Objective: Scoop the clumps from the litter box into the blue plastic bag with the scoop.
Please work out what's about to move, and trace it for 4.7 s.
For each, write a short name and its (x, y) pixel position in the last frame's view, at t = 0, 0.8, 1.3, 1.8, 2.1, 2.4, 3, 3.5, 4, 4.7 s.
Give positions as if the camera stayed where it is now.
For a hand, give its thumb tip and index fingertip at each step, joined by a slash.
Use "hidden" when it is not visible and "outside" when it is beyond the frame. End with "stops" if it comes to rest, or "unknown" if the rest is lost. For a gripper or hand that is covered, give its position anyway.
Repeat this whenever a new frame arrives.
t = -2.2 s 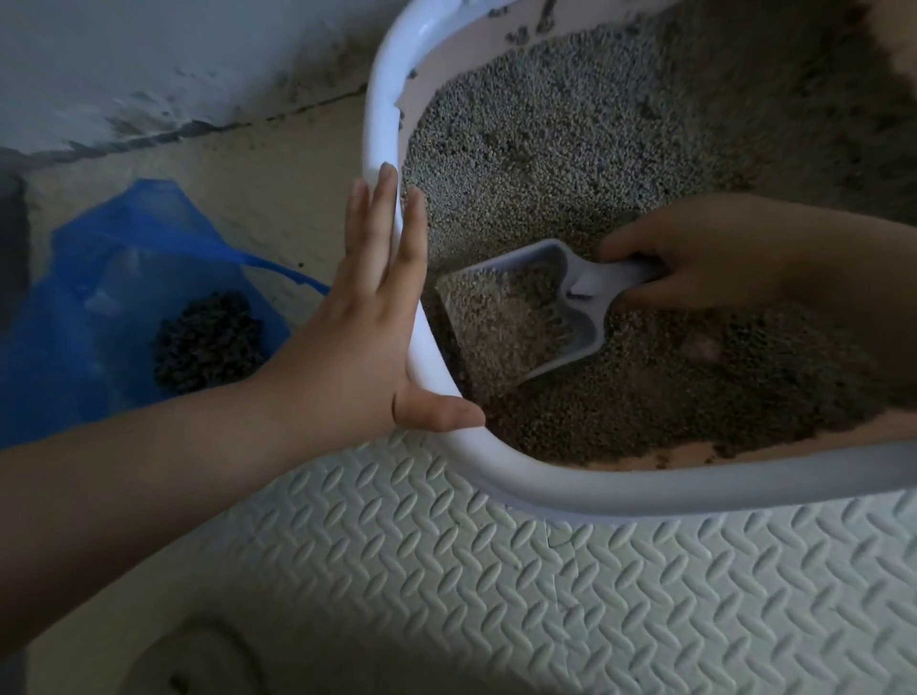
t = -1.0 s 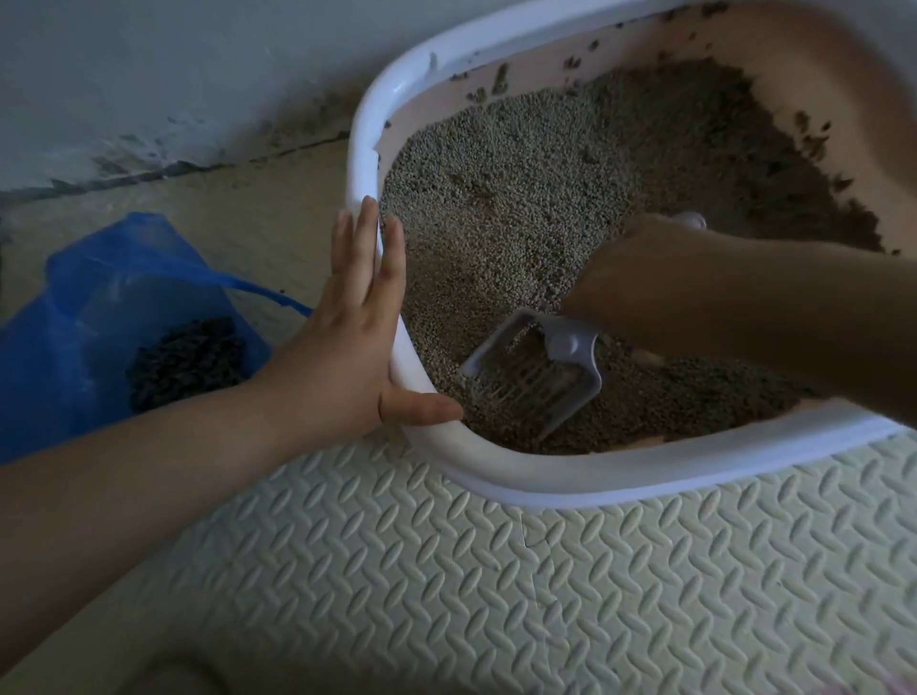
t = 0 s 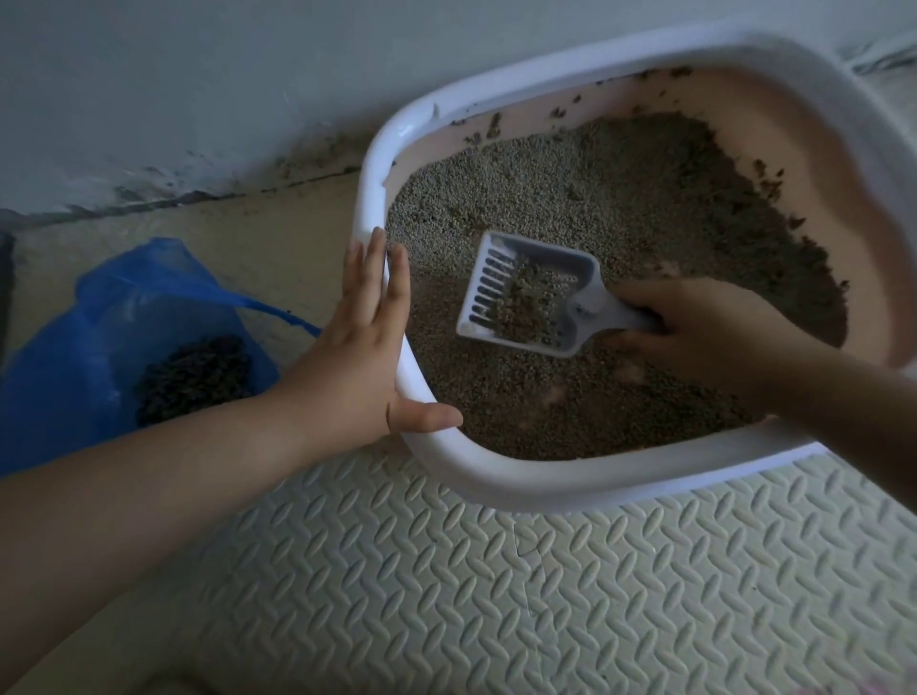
gray slotted litter scoop: (559, 301) (602, 245) (584, 187) (601, 194) (634, 224) (659, 211) (730, 294) (730, 236) (680, 175) (683, 182)
left hand: (474, 428)/(406, 237) (436, 222)/(378, 141) (434, 226)/(380, 141) (431, 226)/(381, 144) (431, 230)/(381, 147) (432, 229)/(381, 145) (490, 267)/(495, 188) (465, 256)/(467, 193) stops
right hand: (612, 334)/(609, 322) (638, 280)/(642, 286) (607, 220)/(592, 216) (622, 250)/(620, 252) (647, 291)/(646, 261) (665, 282)/(657, 286) (747, 345)/(733, 354) (765, 267)/(763, 269) (677, 215)/(663, 215) (696, 260)/(686, 223)

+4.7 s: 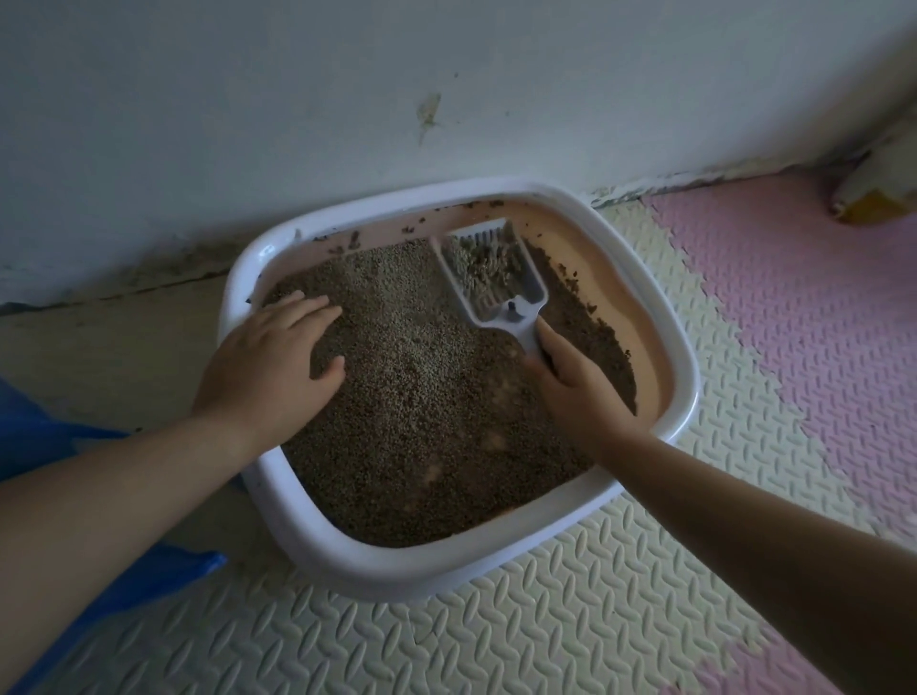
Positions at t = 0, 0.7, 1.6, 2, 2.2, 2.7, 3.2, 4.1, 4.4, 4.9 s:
gray slotted litter scoop: (504, 294) (481, 320) (452, 382) (395, 359) (377, 349) (349, 334) (379, 337) (441, 335) stops
left hand: (339, 355)/(336, 305) (337, 350)/(336, 300) (301, 335)/(269, 266) (292, 330)/(241, 260) (288, 330)/(243, 261) (288, 331)/(241, 260) (272, 333)/(240, 260) stops
right hand: (523, 351)/(513, 322) (513, 374)/(503, 345) (498, 414)/(484, 372) (442, 374)/(446, 386) (415, 352)/(412, 356) (374, 354)/(372, 356) (409, 373)/(401, 328) (482, 392)/(476, 330) stops

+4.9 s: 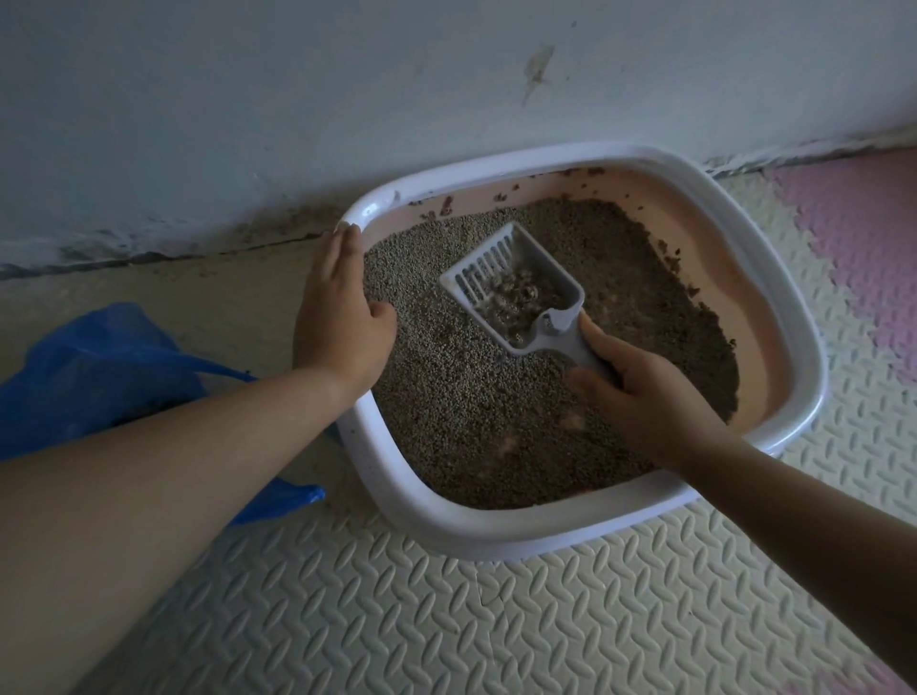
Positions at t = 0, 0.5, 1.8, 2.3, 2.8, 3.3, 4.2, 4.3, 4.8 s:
gray slotted litter scoop: (534, 305) (541, 307) (309, 373) (198, 439) (151, 400) (162, 390) (182, 388) (185, 402) (176, 401)
blue plastic bag: (106, 384) (106, 384) (106, 384) (62, 522) (79, 507) (107, 497) (141, 484) (142, 485) (155, 479)
left hand: (372, 294)/(345, 219) (373, 292)/(346, 216) (77, 456)/(71, 384) (37, 496)/outside (33, 510)/outside (41, 508)/outside (52, 507)/outside stops
right hand: (569, 372)/(565, 306) (578, 368)/(574, 304) (336, 423)/(303, 359) (204, 456)/(158, 409) (227, 419)/(120, 387) (265, 423)/(162, 388) (295, 422)/(183, 403) (294, 425)/(184, 408) (242, 415)/(188, 413)

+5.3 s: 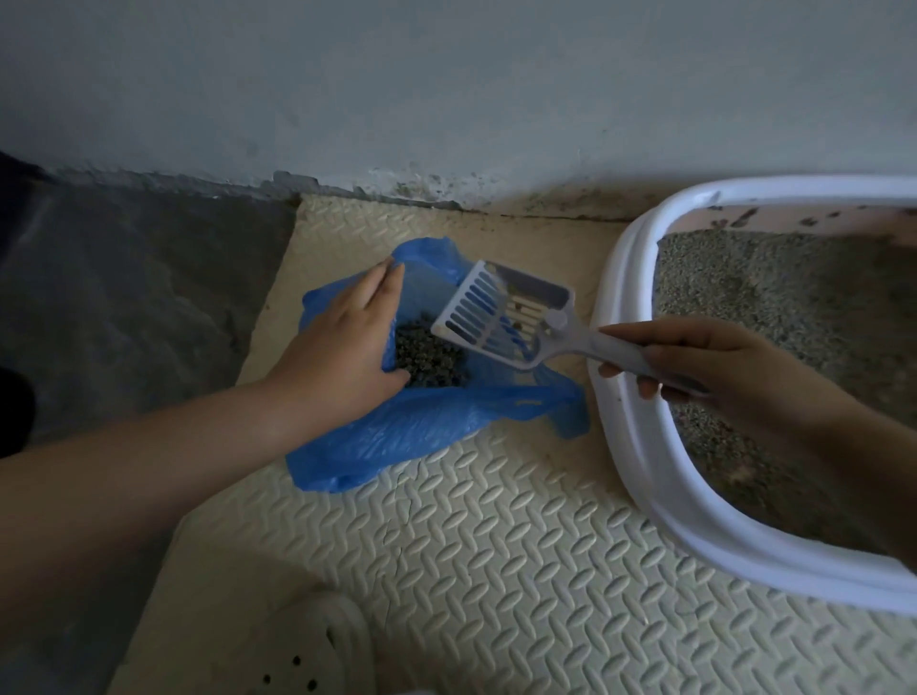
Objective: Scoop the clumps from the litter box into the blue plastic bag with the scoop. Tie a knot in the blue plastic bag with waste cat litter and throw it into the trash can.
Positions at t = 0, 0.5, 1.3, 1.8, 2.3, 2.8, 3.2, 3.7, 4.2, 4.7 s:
gray slotted litter scoop: (542, 325) (753, 320) outside outside outside outside outside hidden hidden hidden
blue plastic bag: (413, 387) (396, 334) (396, 334) (396, 334) (396, 334) (400, 390) (411, 391) (392, 383) (411, 301) (431, 276)
left hand: (414, 371)/(398, 253) (597, 370)/(604, 265) (690, 447)/(686, 384) (691, 445)/(688, 380) (528, 331)/(507, 240) (484, 308)/(500, 274) (455, 286)/(443, 282) (367, 185)/(379, 198) (232, 60)/(260, 59) (281, 51)/(313, 43)
right hand: (643, 354)/(599, 337) (897, 376)/(838, 355) outside outside (625, 406)/(624, 356) (568, 454)/(579, 432) (571, 380)/(559, 381) (484, 209)/(452, 205) (422, 40)/(354, 20) outside

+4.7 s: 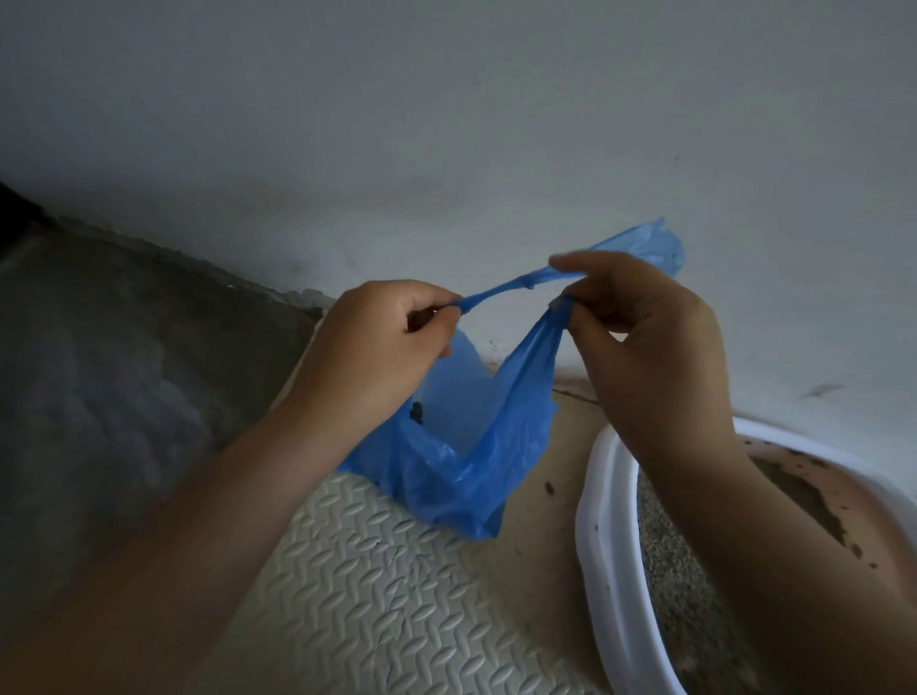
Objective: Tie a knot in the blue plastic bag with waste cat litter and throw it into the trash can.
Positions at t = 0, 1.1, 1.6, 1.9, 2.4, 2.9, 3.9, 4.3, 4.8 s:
blue plastic bag: (458, 437) (465, 455) (451, 451) (445, 458) (437, 463) (438, 466) stops
left hand: (451, 306)/(477, 309) (526, 351)/(535, 355) (492, 327)/(501, 346) (487, 329)/(501, 344) (490, 342)/(509, 354) (490, 345)/(520, 347) (482, 349)/(510, 362) (480, 347)/(511, 357) (478, 355)/(509, 367)
right hand: (571, 307)/(547, 266) (544, 315)/(528, 302) (529, 365)/(524, 349) (494, 386)/(498, 351) (471, 378)/(490, 376) (488, 375)/(503, 351) (500, 416)/(515, 398) (532, 390)/(498, 363) (515, 398)/(505, 403)

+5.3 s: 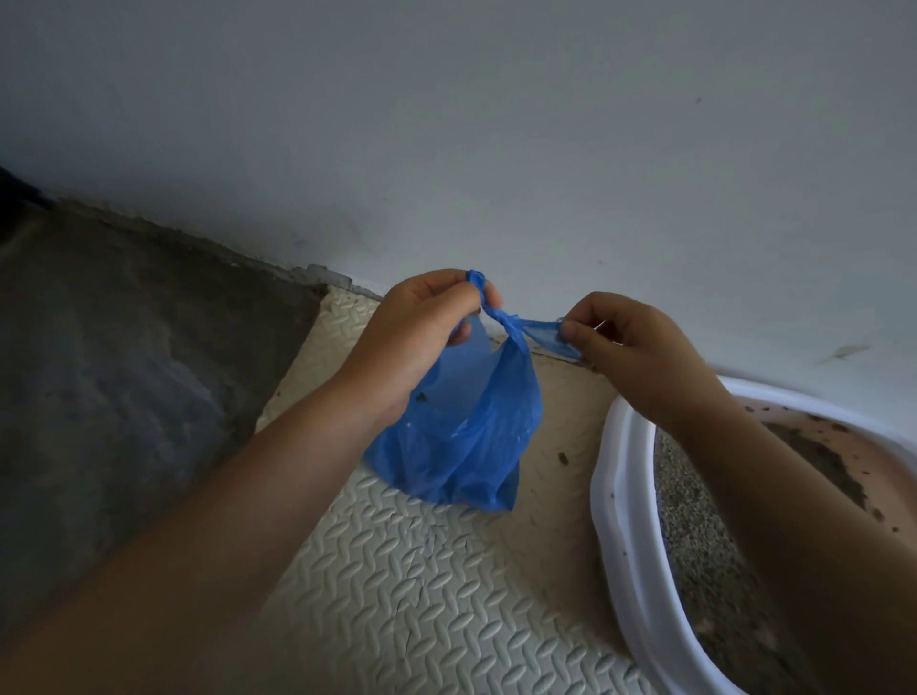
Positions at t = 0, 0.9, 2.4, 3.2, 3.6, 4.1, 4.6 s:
blue plastic bag: (461, 423) (445, 410) (437, 438) (471, 437) (476, 442) (467, 437) (433, 428)
left hand: (483, 298)/(507, 309) (423, 279)/(446, 295) (346, 289)/(350, 299) (511, 315)/(528, 308) (531, 328)/(534, 321) (498, 299)/(507, 309) (486, 293)/(494, 299)
right hand: (562, 325)/(564, 341) (600, 328)/(601, 343) (649, 319)/(638, 327) (573, 222)/(565, 230) (593, 220)/(581, 227) (564, 306)/(582, 300) (448, 410)/(453, 388)

